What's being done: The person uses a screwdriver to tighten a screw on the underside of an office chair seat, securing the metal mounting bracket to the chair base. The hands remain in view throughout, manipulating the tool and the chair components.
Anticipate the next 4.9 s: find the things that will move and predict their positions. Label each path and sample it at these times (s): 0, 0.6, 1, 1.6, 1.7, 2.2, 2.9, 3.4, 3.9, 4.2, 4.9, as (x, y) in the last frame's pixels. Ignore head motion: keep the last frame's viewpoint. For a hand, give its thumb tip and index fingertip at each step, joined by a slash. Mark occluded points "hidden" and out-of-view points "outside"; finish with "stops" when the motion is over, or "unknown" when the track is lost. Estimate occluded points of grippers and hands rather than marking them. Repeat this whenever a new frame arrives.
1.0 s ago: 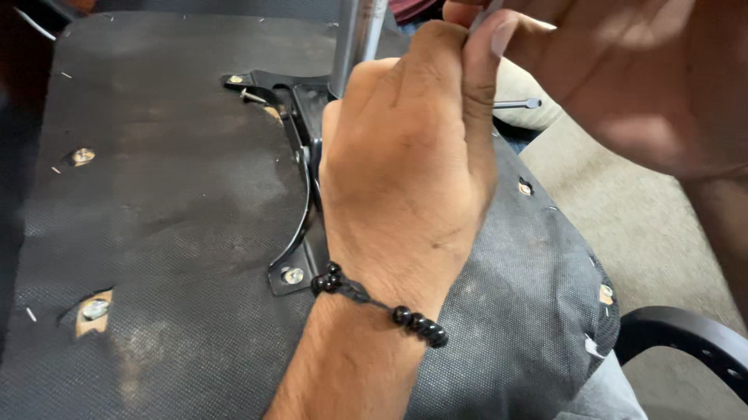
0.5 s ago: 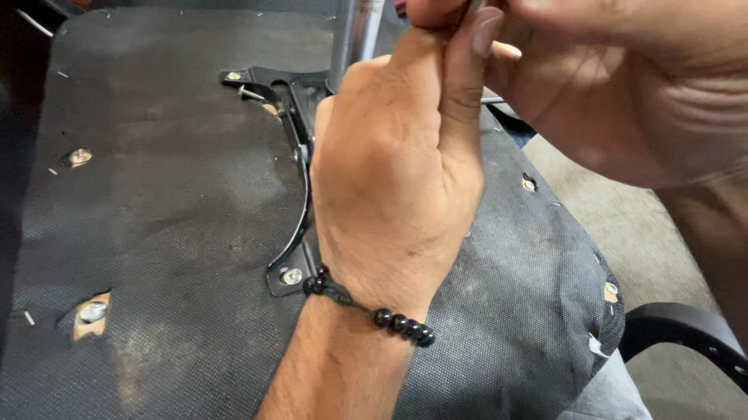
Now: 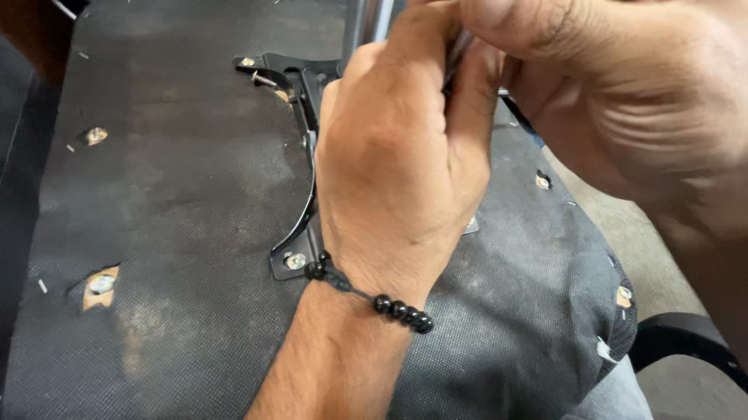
screwdriver with silver metal shaft: (459, 49) (482, 46) (474, 33) (471, 38) (470, 46) (468, 52) (501, 21) (460, 47) (466, 48) (483, 15) (461, 59)
left hand: (481, 56)/(471, 49) (502, 61)/(475, 81) (480, 74)/(472, 75) (485, 78)/(474, 63) (484, 79)/(474, 67) (489, 78)/(476, 66) (501, 65)/(472, 74) (485, 63)/(467, 56) (501, 52)/(474, 73) (494, 62)/(478, 51) (496, 64)/(476, 59)
right hand: (522, 9)/(489, 48) (516, 24)/(487, 37) (539, 24)/(481, 37) (543, 28)/(510, 51) (533, 32)/(502, 53) (545, 32)/(504, 50) (571, 10)/(495, 27) (510, 10)/(459, 36) (505, 1)/(484, 19) (566, 1)/(507, 15) outside/(477, 21)

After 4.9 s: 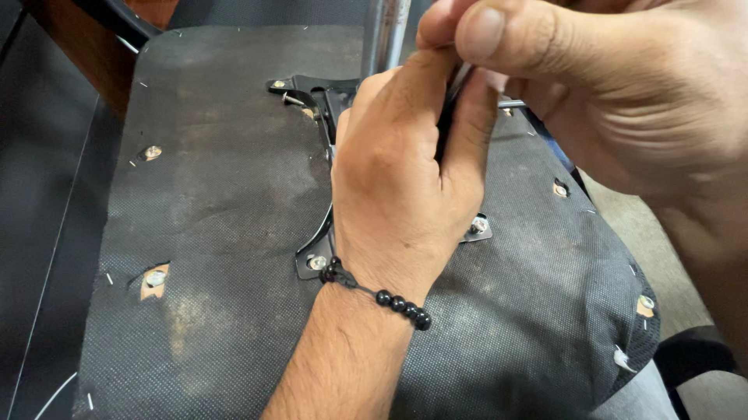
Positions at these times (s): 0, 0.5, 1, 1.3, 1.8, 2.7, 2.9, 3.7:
screwdriver with silver metal shaft: (459, 79) (470, 37) (464, 70) (476, 57) (474, 55) (479, 39) (470, 45) (459, 55)
left hand: (490, 83)/(474, 79) (470, 78)/(466, 67) (481, 88)/(473, 83) (486, 84)/(478, 79) (488, 77)/(472, 89) (482, 80)/(476, 83) (485, 75)/(474, 96) (477, 76)/(466, 74)
right hand: (500, 23)/(472, 46) (528, 25)/(459, 38) (517, 46)/(471, 48) (542, 49)/(486, 64) (534, 34)/(497, 44) (527, 48)/(487, 68) (523, 47)/(481, 72) (524, 45)/(483, 65)

